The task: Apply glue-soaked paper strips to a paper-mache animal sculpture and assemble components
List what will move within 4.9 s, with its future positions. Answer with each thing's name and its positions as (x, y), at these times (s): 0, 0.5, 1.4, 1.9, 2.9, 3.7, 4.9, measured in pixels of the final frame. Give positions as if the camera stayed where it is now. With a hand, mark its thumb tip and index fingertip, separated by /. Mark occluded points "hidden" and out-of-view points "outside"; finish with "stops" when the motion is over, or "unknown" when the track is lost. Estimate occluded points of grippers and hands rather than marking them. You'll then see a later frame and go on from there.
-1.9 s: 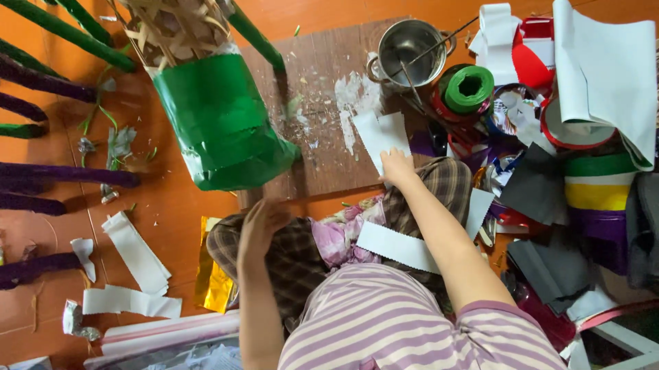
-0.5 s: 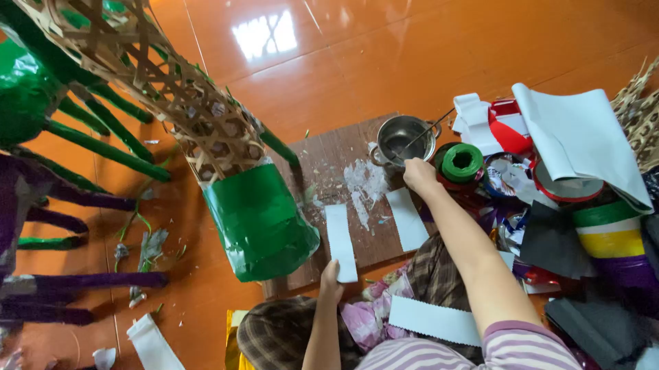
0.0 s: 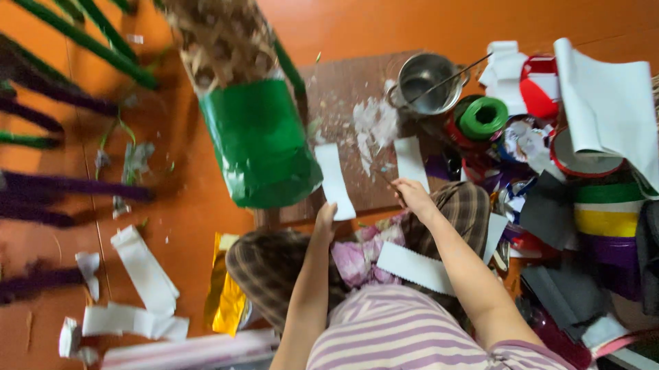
green paper and bamboo animal sculpture: (247, 111) (247, 111) (247, 111) (247, 111) (247, 111) (247, 111) (222, 95)
short white-backed green paper strip: (335, 181) (332, 183) (331, 181) (325, 186) (321, 177) (292, 177) (215, 77)
thin wooden glue stick: (384, 178) (341, 171) (347, 174) (339, 165) (404, 115) (396, 60) (396, 60)
left hand: (341, 207)/(342, 199) (334, 209)/(331, 205) (331, 205)/(331, 206) (325, 208)/(324, 211) (323, 215)/(324, 211) (252, 202)/(257, 195) (178, 88)/(180, 89)
right hand: (398, 186)/(391, 181) (366, 194)/(354, 181) (372, 206)/(361, 191) (357, 190)/(345, 178) (400, 126)/(394, 124) (334, 153)/(332, 152) (240, 62)/(246, 93)

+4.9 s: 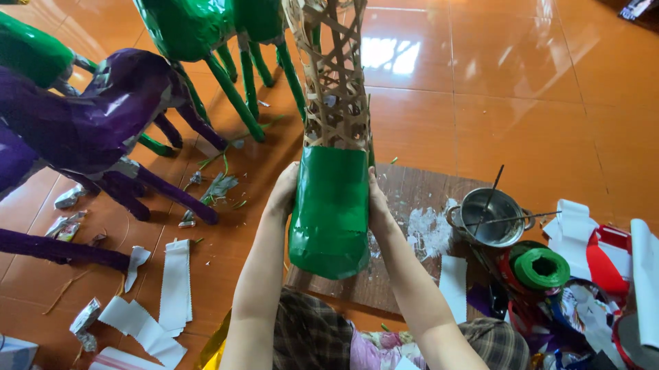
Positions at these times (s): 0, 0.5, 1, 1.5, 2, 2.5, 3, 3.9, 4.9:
green paper and bamboo animal sculpture: (334, 175) (339, 176) (347, 213) stops
long white zigzag-edged paper strip: (408, 364) (408, 364) (408, 364) (408, 364) outside (411, 355) (395, 327) (482, 368) (429, 319)
left hand: (301, 157)/(300, 158) (302, 168)/(308, 149) (264, 194)/(291, 178) (209, 306)/(208, 308) (215, 306)/(211, 302) (385, 325)/(385, 297) (319, 281)/(314, 263) (400, 327)/(396, 319) (397, 289)/(395, 306)
right hand: (364, 159)/(353, 181) (375, 169)/(375, 150) (375, 229)/(381, 217) (411, 299)/(405, 293) (424, 357)/(415, 329) (398, 328)/(393, 293) (417, 335)/(414, 321) (408, 326)/(413, 328) (433, 290)/(428, 293)

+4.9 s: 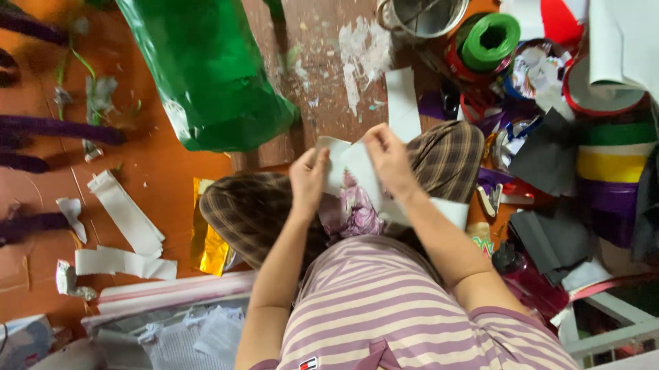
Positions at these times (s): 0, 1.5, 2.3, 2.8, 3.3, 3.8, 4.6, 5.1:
long white zigzag-edged paper strip: (362, 170) (343, 171) (410, 158) (369, 194) (349, 170) (333, 170) (344, 106) (342, 93)
flat green paper strip: hidden (270, 163) (292, 145) stops
left hand: (325, 151)/(329, 169) (283, 168)/(261, 173) (342, 180)/(340, 179) (337, 184)/(339, 168) (322, 163)/(328, 167) (333, 149)/(327, 140) (333, 143)/(332, 140) (320, 149)/(319, 143)
right hand: (362, 137)/(359, 142) (352, 171)/(346, 167) (343, 179)/(343, 171) (356, 178)/(353, 177) (366, 138)/(364, 138) (342, 162)/(341, 145) (455, 7)/outside (468, 1)/(463, 3)

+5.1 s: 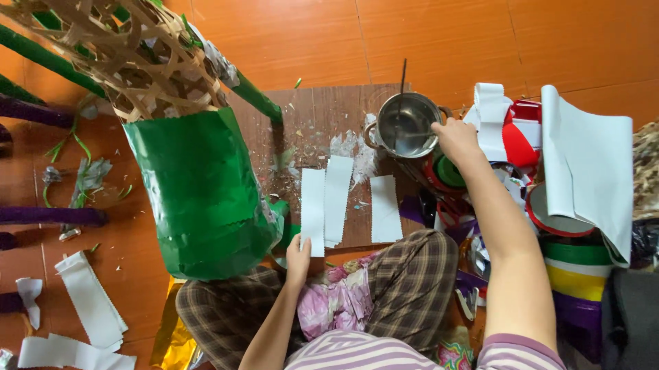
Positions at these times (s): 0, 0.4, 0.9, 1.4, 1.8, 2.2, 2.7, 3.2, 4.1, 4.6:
thin wooden glue stick: (424, 135) (439, 148) (381, 201) (300, 213) (310, 271) (330, 252) (293, 211) (321, 211) (359, 150) (359, 150)
short white-backed green paper strip: (312, 212) (314, 214) (319, 216) (321, 217) (319, 203) (311, 208) (306, 211) (306, 209) (294, 216) (300, 229)
left hand: (309, 240)/(309, 232) (313, 240)/(307, 235) (320, 237)/(315, 234) (321, 236)/(312, 234) (316, 235)/(315, 233) (310, 240)/(308, 233) (307, 242)/(306, 235) (308, 241)/(307, 233) (289, 236)/(291, 232) (293, 243)/(292, 238)
right hand: (445, 128)/(441, 128) (444, 142)/(448, 144) (400, 211)/(393, 204) (340, 226)/(331, 214) (354, 291)/(346, 281) (367, 276)/(362, 262) (324, 225)/(313, 209) (342, 212)/(332, 200) (313, 248)/(312, 248) (320, 218)/(328, 205)

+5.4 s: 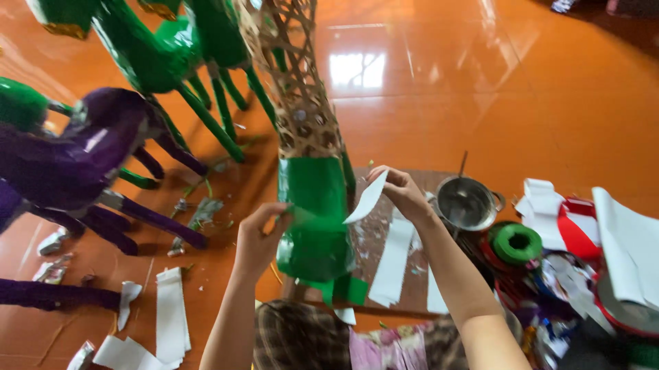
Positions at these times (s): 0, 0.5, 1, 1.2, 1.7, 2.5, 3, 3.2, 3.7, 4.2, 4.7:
green paper and bamboo animal sculpture: (312, 185) (312, 185) (316, 178) (311, 183) (307, 216) (342, 223) (390, 187) (399, 183) (370, 153) (387, 139) (390, 142)
short white-backed green paper strip: (345, 214) (311, 157) (315, 158) (310, 161) (297, 193) (335, 200) hidden hidden hidden hidden hidden
left hand: (293, 217)/(294, 212) (273, 154)/(280, 160) (285, 151)/(291, 162) (292, 149)/(298, 159) (294, 165)/(303, 170) (332, 153)/(341, 148) (338, 180)/(339, 167) (344, 190)/(349, 179) (345, 197)/(337, 184) (367, 217)/(358, 194) (360, 210)/(356, 186)
right hand: (374, 188)/(370, 181) (350, 150)/(346, 162) (349, 153)/(340, 164) (343, 152)/(331, 175) (334, 175)/(325, 154) (381, 195)/(368, 169) (403, 109)/(467, 64) (415, 85)/(438, 65) (457, 102)/(463, 119) (399, 216)/(412, 194) (405, 213)/(420, 188)

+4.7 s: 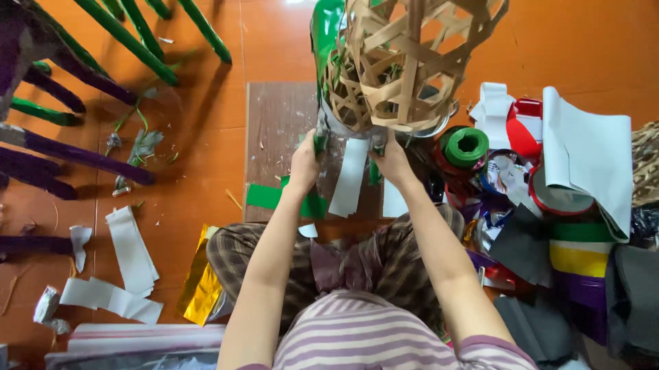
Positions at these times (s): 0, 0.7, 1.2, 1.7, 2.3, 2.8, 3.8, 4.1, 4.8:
green paper and bamboo animal sculpture: (350, 67) (357, 48) (360, 49) (361, 47) (352, 67) (348, 57) (436, 103) (423, 119) (385, 64)
left hand: (322, 150)/(315, 123) (323, 134)/(321, 108) (323, 132)/(321, 101) (328, 132)/(321, 108) (324, 134)/(313, 103) (330, 135)/(319, 101) (251, 146)/(248, 121) (233, 148)/(235, 122) (277, 138)/(252, 104)
right hand: (370, 150)/(385, 120) outside outside (370, 134)/(415, 94) (404, 115)/(425, 94) (376, 143)/(373, 125) (476, 187)/(468, 165) (456, 188)/(447, 169) (427, 154)/(422, 138)

